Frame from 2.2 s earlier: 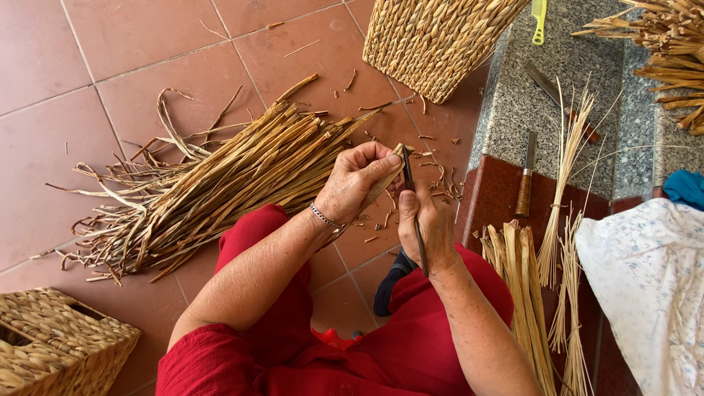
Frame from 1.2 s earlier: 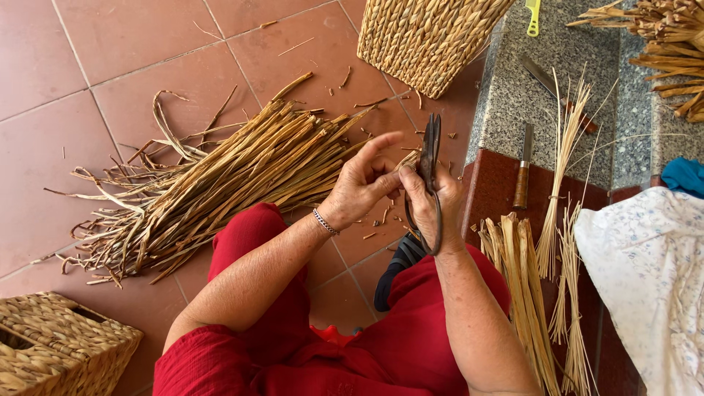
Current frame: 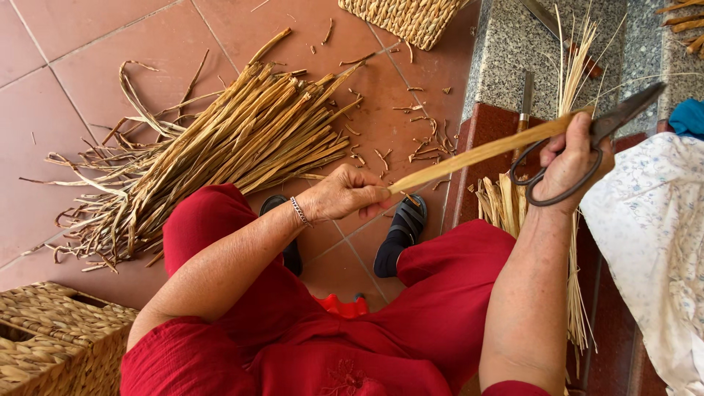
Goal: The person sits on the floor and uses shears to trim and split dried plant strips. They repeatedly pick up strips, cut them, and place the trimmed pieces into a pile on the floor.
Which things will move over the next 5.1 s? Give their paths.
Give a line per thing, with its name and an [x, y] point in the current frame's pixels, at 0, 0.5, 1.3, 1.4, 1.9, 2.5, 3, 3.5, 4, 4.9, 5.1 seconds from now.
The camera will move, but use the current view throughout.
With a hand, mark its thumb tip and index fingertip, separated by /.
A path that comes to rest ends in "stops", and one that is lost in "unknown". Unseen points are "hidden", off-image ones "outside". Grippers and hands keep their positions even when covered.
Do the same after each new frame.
black iron shears: [597, 130] [457, 137] [625, 152] [636, 157] [612, 204] [497, 139] [410, 166] [423, 151] [448, 139] [668, 347] outside
dried plant strip: [462, 161] [459, 109] [471, 190] [474, 193] [473, 208] [407, 133] [375, 146] [386, 152] [391, 158] [521, 231] [500, 269]
left hand: [388, 191]/[388, 207] [415, 164]/[417, 182] [384, 222]/[380, 241] [382, 225]/[376, 244] [361, 241]/[364, 255] [318, 143]/[338, 146] [348, 163]/[353, 168] [371, 171]/[377, 170] [385, 177]/[384, 185] [344, 164]/[342, 158] [394, 163]/[404, 155]
right hand: [584, 111]/[574, 119] [435, 136]/[441, 150] [609, 136]/[608, 144] [619, 142]/[617, 147] [630, 155]/[624, 164] [478, 137]/[473, 140] [399, 169]/[395, 160] [392, 163]/[394, 160] [415, 147]/[417, 151] outside outside

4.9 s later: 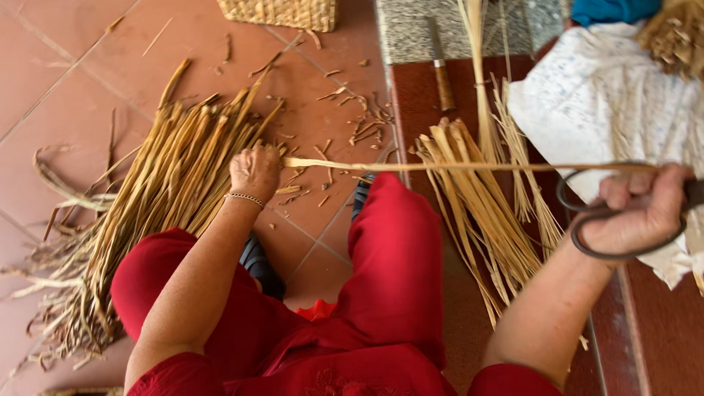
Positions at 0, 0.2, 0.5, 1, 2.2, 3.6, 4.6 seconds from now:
black iron shears: [627, 225] [673, 303] outside outside [382, 75] [299, 108] [274, 132]
dried plant strip: [473, 166] [472, 209] [538, 270] [535, 273] hidden hidden hidden
dried plant strip: hidden hidden hidden hidden [289, 131] [255, 167] [248, 190]
left hand: [278, 166]/[274, 161] [325, 146]/[331, 135] [425, 163]/[461, 139] [305, 159]/[307, 152] [288, 138]/[286, 134] [263, 131]/[265, 124] [238, 114]/[245, 116]
right hand: [677, 174]/[654, 188] [703, 286]/[693, 288] outside outside [358, 74]/[355, 75] [275, 123]/[282, 123] [267, 142]/[272, 133]

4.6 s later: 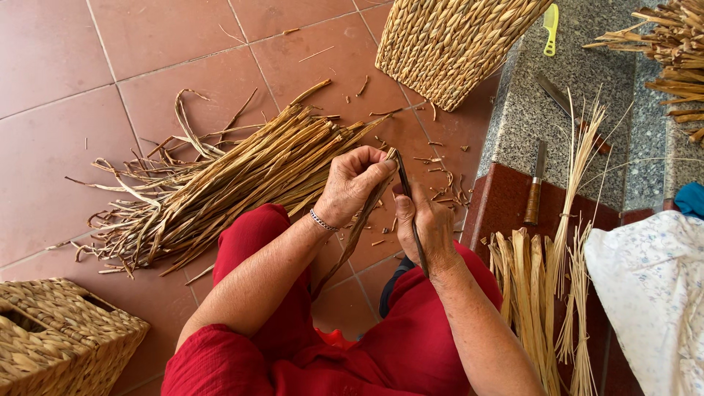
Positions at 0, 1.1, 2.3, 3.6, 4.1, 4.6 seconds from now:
black iron shears: [406, 189] [448, 173] [499, 148] [526, 170] [581, 198] [566, 201]
dried plant strip: [361, 222] [391, 190] [422, 198] [451, 206] [477, 223] [480, 212]
left hand: [390, 163]/[391, 166] [409, 183]/[411, 173] [420, 200]/[422, 216] [418, 231]/[416, 247] [400, 258]/[412, 247] [373, 213]/[399, 212]
right hand: [401, 195]/[399, 187] [422, 168]/[420, 170] [483, 137]/[481, 144] [504, 162]/[506, 167] [561, 186]/[564, 186] [550, 189]/[548, 194]

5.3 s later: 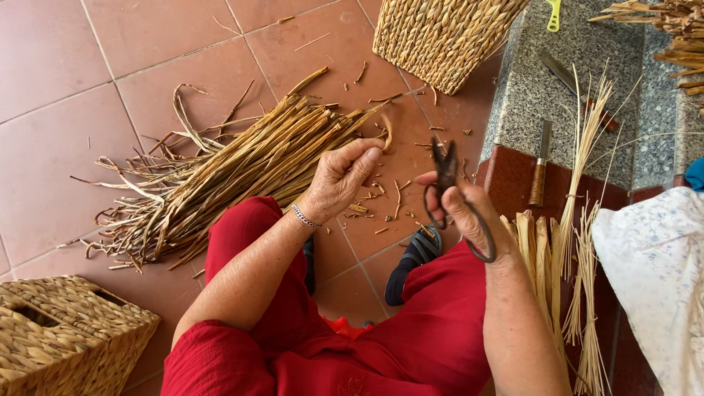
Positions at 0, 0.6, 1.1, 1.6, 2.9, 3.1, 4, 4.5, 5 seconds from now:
black iron shears: [447, 185] [414, 191] [434, 182] [492, 168] [507, 185] [491, 195] outside outside [613, 298]
dried plant strip: [383, 143] [382, 209] [400, 171] [418, 184] [422, 195] [433, 206] [565, 378] hidden hidden
dried plant strip: hidden hidden hidden hidden hidden hidden [342, 212] [342, 212] [319, 202]
left hand: [378, 155]/[388, 149] [379, 166]/[383, 177] [387, 174]/[388, 185] [397, 195]/[399, 202] [403, 213]/[410, 216] [407, 219]/[413, 223] [491, 238]/[509, 238] [343, 186]/[343, 185] [321, 220]/[326, 211]
right hand: [450, 196]/[422, 185] [413, 195]/[401, 203] [416, 180]/[409, 175] [467, 161]/[456, 164] [482, 177]/[481, 180] [473, 192]/[473, 197] outside outside [637, 298]/[607, 290]

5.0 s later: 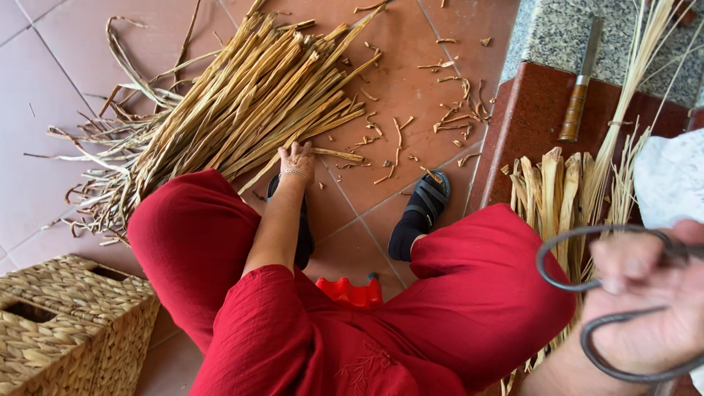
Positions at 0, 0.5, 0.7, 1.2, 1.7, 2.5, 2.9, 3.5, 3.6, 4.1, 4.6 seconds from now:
black iron shears: [660, 275] [544, 139] [581, 127] [596, 135] [650, 135] [409, 112] [383, 117] [430, 114] stops
dried plant strip: [303, 151] [381, 124] [418, 139] [393, 172] [409, 175] [328, 127] [319, 118] [329, 184] [329, 178] [338, 167] [336, 177]
left hand: [309, 168]/[315, 157] [374, 132]/[376, 120] [402, 138]/[403, 119] [351, 161]/[344, 129] [277, 120]/[281, 113] [357, 92]/[374, 72] [347, 92]/[356, 82] [368, 130]/[375, 123] [369, 128]/[374, 122] [379, 126]/[381, 113] [383, 130]/[382, 128]
right hand: [695, 277]/[653, 264] [513, 128]/[510, 121] [539, 119]/[542, 107] [546, 121]/[542, 136] [615, 120]/[595, 126] [401, 115]/[383, 93] [369, 122]/[371, 109] [394, 119]/[400, 114] [392, 120]/[397, 115] [400, 118]/[403, 115] [397, 116]/[398, 120]

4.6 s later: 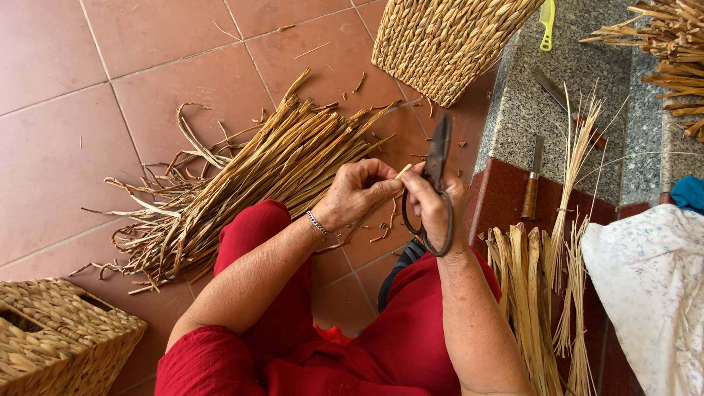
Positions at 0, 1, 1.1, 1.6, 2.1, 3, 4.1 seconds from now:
black iron shears: [432, 176] [394, 186] [396, 188] [396, 188] [400, 186] [441, 169] [575, 191]
dried plant strip: [374, 198] [354, 198] [355, 199] [357, 198] [350, 197] [384, 189] [447, 221]
left hand: [399, 182]/[396, 182] [377, 151]/[380, 153] [378, 151]/[380, 154] [379, 154]/[380, 157] [377, 163]/[378, 166] [399, 180]/[399, 187] [406, 244]/[398, 258]
right hand: [411, 172]/[410, 176] [387, 181]/[384, 179] [389, 182]/[385, 183] [389, 182]/[389, 187] [403, 179]/[395, 197] [417, 171]/[416, 176] [554, 175]/[555, 183]

